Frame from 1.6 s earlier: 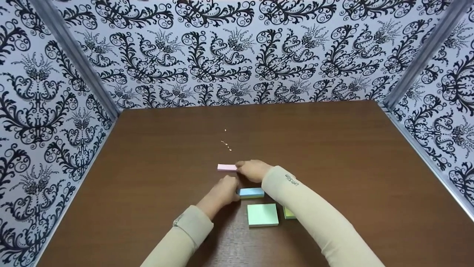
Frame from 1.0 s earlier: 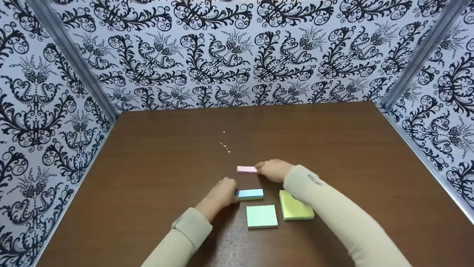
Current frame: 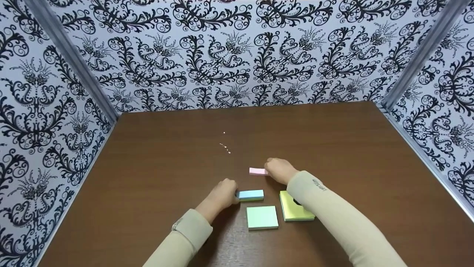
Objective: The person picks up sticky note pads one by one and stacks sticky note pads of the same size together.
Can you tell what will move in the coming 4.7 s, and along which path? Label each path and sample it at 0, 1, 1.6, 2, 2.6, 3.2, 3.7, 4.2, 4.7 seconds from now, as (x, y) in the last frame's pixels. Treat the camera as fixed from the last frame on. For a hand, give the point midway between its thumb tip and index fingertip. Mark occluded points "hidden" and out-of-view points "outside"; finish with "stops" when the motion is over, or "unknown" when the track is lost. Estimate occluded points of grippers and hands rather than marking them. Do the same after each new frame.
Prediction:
small pink sticky note pad: (260, 171) (266, 172) (265, 174) (267, 178) stops

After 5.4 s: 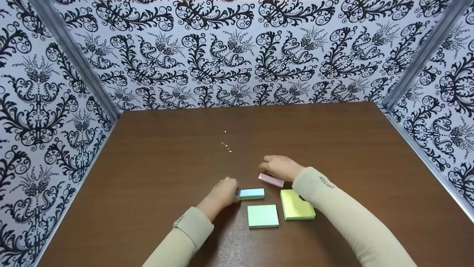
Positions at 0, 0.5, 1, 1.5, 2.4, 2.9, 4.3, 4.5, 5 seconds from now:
small pink sticky note pad: (271, 180) (270, 181) (269, 182) (269, 183) (266, 181) (266, 181) (253, 190) stops

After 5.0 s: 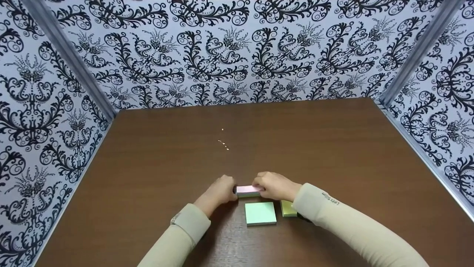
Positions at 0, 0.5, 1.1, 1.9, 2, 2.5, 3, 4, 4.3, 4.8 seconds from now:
right hand: (259, 192) (257, 192) (262, 188) (264, 192) (264, 192) (265, 193) (265, 193) (271, 195) (269, 196) (267, 196)

